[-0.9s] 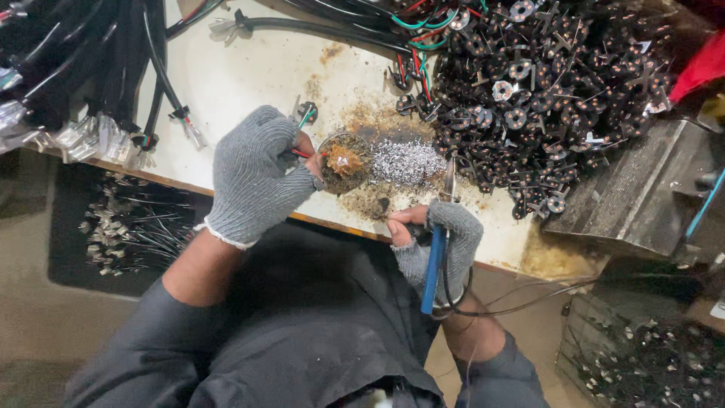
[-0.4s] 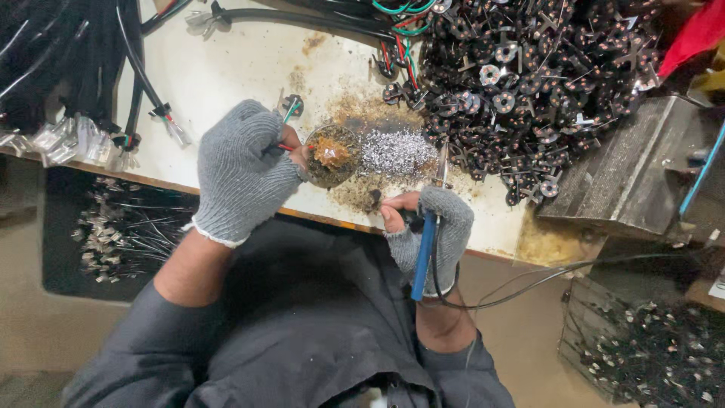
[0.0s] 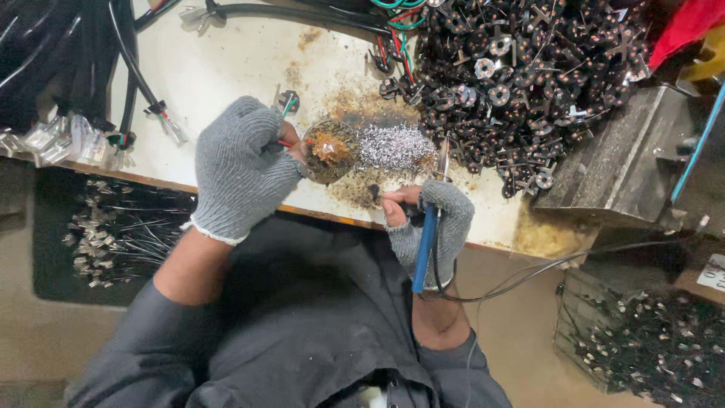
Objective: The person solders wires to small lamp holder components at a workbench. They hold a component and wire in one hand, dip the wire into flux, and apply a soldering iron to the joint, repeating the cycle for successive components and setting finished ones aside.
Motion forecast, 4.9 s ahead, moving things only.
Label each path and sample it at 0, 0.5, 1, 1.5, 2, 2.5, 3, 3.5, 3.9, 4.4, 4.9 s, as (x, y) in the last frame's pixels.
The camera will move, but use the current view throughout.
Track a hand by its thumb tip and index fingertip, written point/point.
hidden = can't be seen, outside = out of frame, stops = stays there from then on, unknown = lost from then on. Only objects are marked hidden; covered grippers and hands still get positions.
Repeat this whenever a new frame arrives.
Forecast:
blue-handled soldering iron: (431, 222) (405, 243) (415, 246) (399, 239) (391, 234) (391, 234) (403, 244) (401, 270) (399, 269) (395, 271) (404, 272)
cable with red and green wires and round lamp holder: (284, 116) (308, 231) (357, 242) (350, 209) (344, 212) (346, 211) stops
left hand: (302, 147)/(286, 146) (305, 273)/(295, 257) (352, 289)/(339, 273) (345, 229)/(331, 218) (345, 226)/(328, 222) (347, 219)/(332, 220) stops
right hand: (387, 200)/(416, 190) (351, 241)/(379, 221) (366, 240)/(372, 224) (352, 230)/(369, 205) (348, 230)/(362, 205) (349, 231)/(359, 203) (359, 255)/(370, 213) (379, 257)/(379, 242) (377, 254)/(375, 242) (373, 256)/(373, 245) (382, 259)/(381, 244)

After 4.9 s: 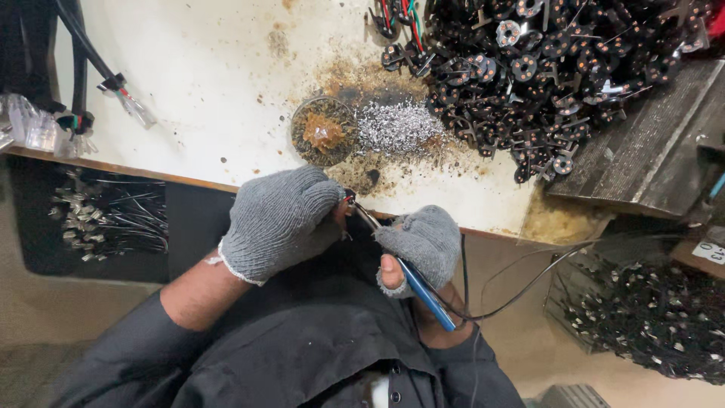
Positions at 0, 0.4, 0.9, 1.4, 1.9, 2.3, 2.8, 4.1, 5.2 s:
blue-handled soldering iron: (404, 266) (398, 266) (401, 265) (403, 265) (413, 258) (422, 226) (410, 218) (399, 232) (427, 229)
cable with red and green wires and round lamp holder: (347, 198) (346, 197) (346, 198) (347, 198) (347, 197) (347, 198) (350, 203) (348, 209) outside
left hand: (343, 213)/(329, 207) (343, 206)/(329, 207) (345, 207)/(328, 209) (344, 209)/(328, 208) (341, 212)/(328, 208) (341, 206)/(328, 208) (340, 207)/(329, 205) (338, 211)/(326, 210) (380, 54)/outside
right hand: (381, 253)/(380, 236) (374, 252)/(372, 239) (378, 254)/(377, 237) (379, 254)/(383, 238) (383, 244)/(391, 227) (394, 212)/(412, 192) (368, 209)/(395, 190) (358, 207)/(358, 198) (377, 202)/(427, 196)

